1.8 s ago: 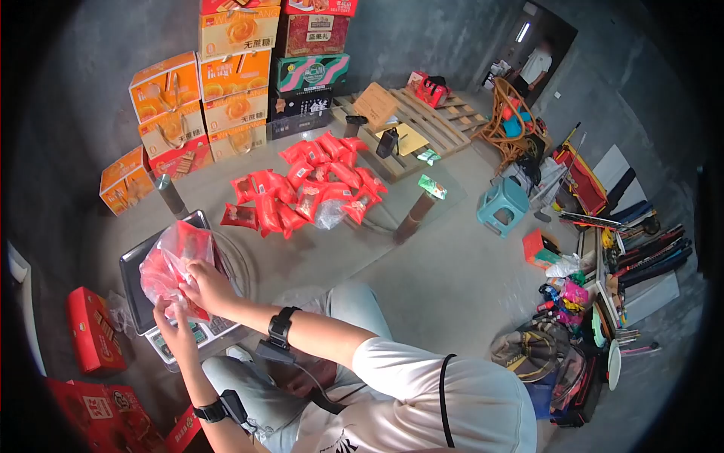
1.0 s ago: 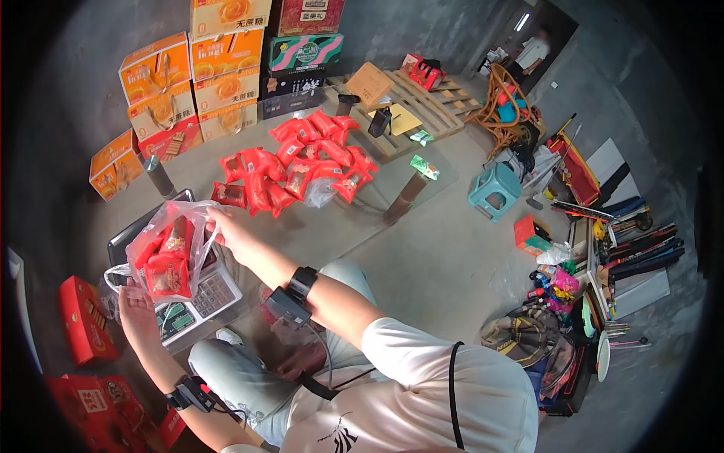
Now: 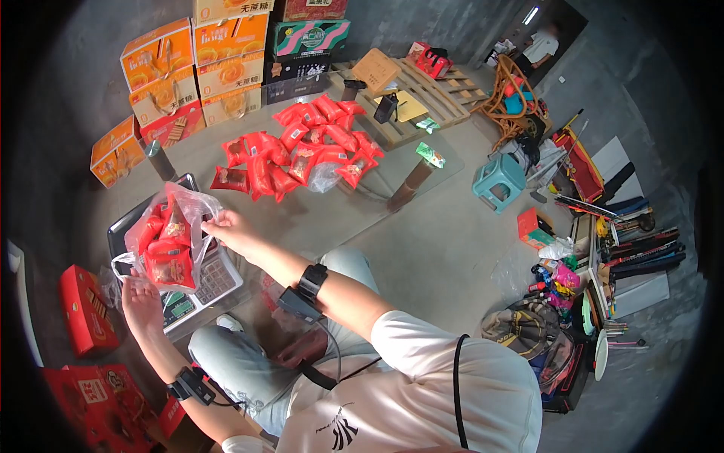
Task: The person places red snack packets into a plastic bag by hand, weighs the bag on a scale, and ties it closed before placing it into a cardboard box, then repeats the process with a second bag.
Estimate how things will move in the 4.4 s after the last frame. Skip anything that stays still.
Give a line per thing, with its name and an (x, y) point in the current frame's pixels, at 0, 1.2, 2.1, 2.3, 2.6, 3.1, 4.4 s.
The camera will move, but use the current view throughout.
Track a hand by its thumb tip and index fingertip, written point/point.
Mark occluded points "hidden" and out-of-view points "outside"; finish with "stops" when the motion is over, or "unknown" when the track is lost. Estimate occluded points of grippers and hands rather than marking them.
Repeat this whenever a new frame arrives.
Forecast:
left hand: (126, 280)/(130, 275) (125, 280)/(128, 274) (126, 281)/(130, 275) (125, 280)/(129, 274) (123, 281)/(129, 273) (125, 281)/(129, 273) (131, 300)/(133, 298)

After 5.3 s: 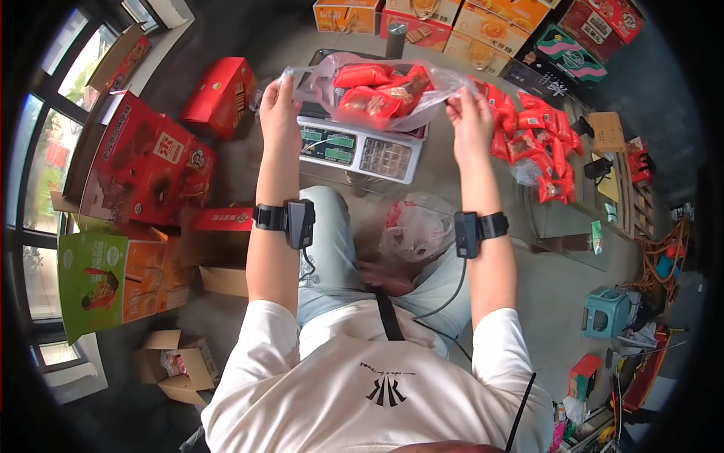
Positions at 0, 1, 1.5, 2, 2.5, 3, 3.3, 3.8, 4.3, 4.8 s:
clear plastic bag full of red snack packets: (379, 93) (362, 65) (362, 75) (367, 87) (361, 85) (361, 84) (362, 90) (357, 94) stops
left hand: (288, 78)/(291, 77) (277, 6)/outside (284, 30)/(284, 19) (287, 51)/(287, 41) (292, 64)/(289, 51) (294, 67)/(287, 54) (300, 55)/(296, 42) (336, 59)/(343, 62) (354, 66)/(357, 72) (357, 71)/(355, 73)
right hand: (465, 92)/(463, 91) (436, 8)/(436, 7) (449, 49)/(446, 50) (453, 85)/(447, 89) (461, 79)/(454, 79) (446, 56)/(448, 52) (432, 55)/(440, 52) (374, 66)/(370, 62) (355, 71)/(354, 71) (362, 82)/(359, 84)

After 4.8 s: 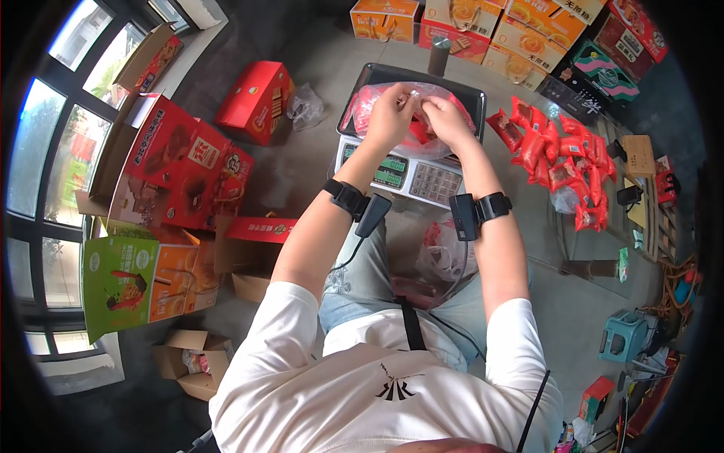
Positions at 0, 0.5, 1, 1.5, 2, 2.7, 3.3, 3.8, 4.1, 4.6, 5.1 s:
clear plastic bag full of red snack packets: (413, 119) (409, 119) (411, 110) (416, 104) (428, 109) (419, 105) stops
left hand: (418, 98)/(415, 100) (414, 89)/(413, 98) (370, 83)/(370, 88) (360, 72)/(361, 78) (368, 81)/(368, 85) (375, 94)/(375, 96) (339, 181)/(338, 180) (340, 183)/(340, 185) stops
right hand: (420, 108)/(416, 109) (418, 110)/(424, 103) (465, 95)/(456, 96) (489, 96)/(480, 107) (493, 96)/(482, 104) (455, 107)/(459, 107) (495, 206)/(490, 202) (491, 203)/(486, 200) (491, 202)/(486, 200) (447, 101)/(452, 81) (432, 100)/(431, 90)

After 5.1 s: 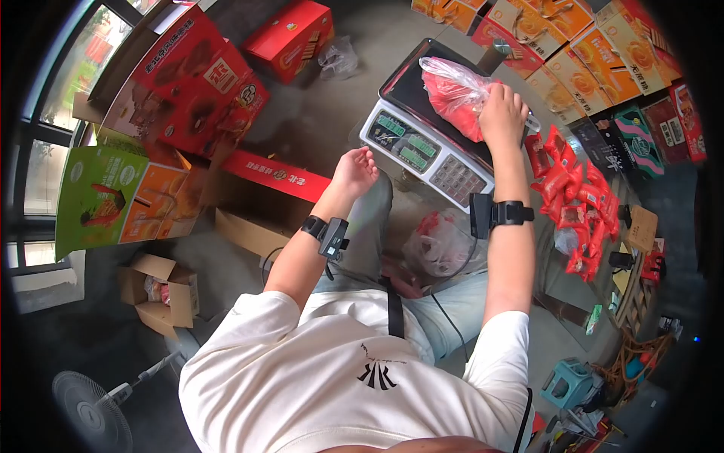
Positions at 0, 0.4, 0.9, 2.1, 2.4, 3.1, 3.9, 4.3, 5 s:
clear plastic bag full of red snack packets: (464, 99) (427, 119) (330, 184) hidden hidden hidden hidden hidden hidden
clear plastic bag with red print: hidden hidden hidden (456, 246) (448, 256) (462, 235) (456, 144) (452, 123) (502, 136)
left hand: (363, 149)/(366, 149) (376, 96)/(378, 97) (318, 171)/(312, 162) (288, 191)/(291, 194) (276, 203)/(277, 200) (352, 143)/(358, 143) (420, 138)/(450, 152) (402, 102)/(422, 109) (452, 134)/(445, 139)
right hand: (490, 101)/(493, 91) (474, 106)/(472, 95) (325, 157)/(325, 146) (450, 256)/(449, 259) (446, 266)/(446, 269) (464, 247)/(469, 251) (491, 152)/(492, 141) (475, 129)/(470, 120) (566, 190)/(558, 172)

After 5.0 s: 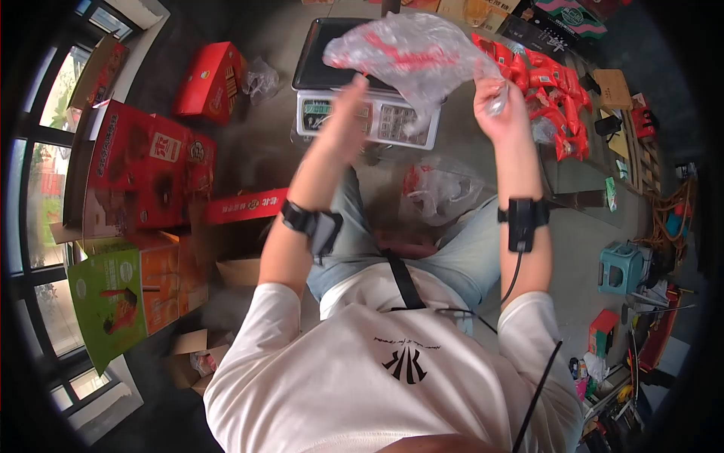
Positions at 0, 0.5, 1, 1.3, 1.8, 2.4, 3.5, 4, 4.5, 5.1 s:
clear plastic bag with red print: (407, 59) (425, 78) (457, 88) (526, 69) (503, 104) (524, 88) (449, 66) (405, 46) (487, 73) (430, 36)
left hand: (356, 82)/(362, 92) (421, 126)/(418, 136) (401, 107)/(403, 110) outside (390, 44)/(394, 65) (335, 0)/(355, 2) (433, 47)/(439, 5) (408, 65)/(413, 21) (418, 29)/(440, 17) outside
right hand: (496, 72)/(480, 60) (520, 108)/(501, 90) (523, 148)/(527, 136) (616, 117)/(630, 105) (576, 128)/(563, 116) (648, 142)/(643, 126) (451, 84)/(443, 68) (425, 61)/(429, 45) (532, 110)/(539, 80) (524, 52)/(500, 30)

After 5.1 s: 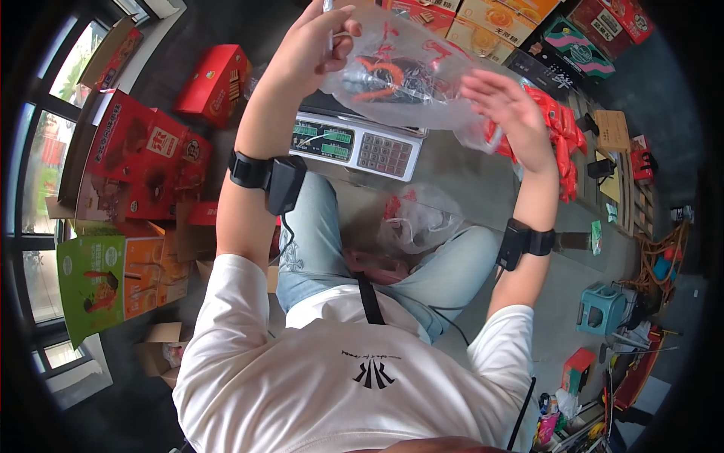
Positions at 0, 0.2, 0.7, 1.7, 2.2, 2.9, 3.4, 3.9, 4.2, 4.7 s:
clear plastic bag with red print: (402, 77) (401, 69) (411, 70) (381, 66) (390, 52) (391, 60) (393, 52) (416, 71) (419, 82) (422, 101)
red snack packet: hidden hidden (489, 120) (374, 77) (365, 73) stops
digital weighing scale: (360, 119) (360, 119) (360, 119) (360, 119) (360, 119) (354, 118) (360, 118) (383, 137) (388, 142) (380, 147)
left hand: (351, 10)/outside (332, 23)/(333, 16) (318, 40)/(332, 47) (271, 51)/(297, 34) (289, 55)/(297, 37) (296, 62)/(298, 67) (299, 59)/(303, 63) (318, 64)/(323, 69) unknown
right hand: (496, 98)/(477, 72) (512, 110)/(519, 114) (473, 128)/(494, 126) (391, 91)/(401, 70) (514, 138)/(512, 136) (418, 117)/(405, 121) (421, 128)/(421, 129) (451, 146)/(444, 144) (459, 147)/(450, 145) (488, 128)/(505, 126)

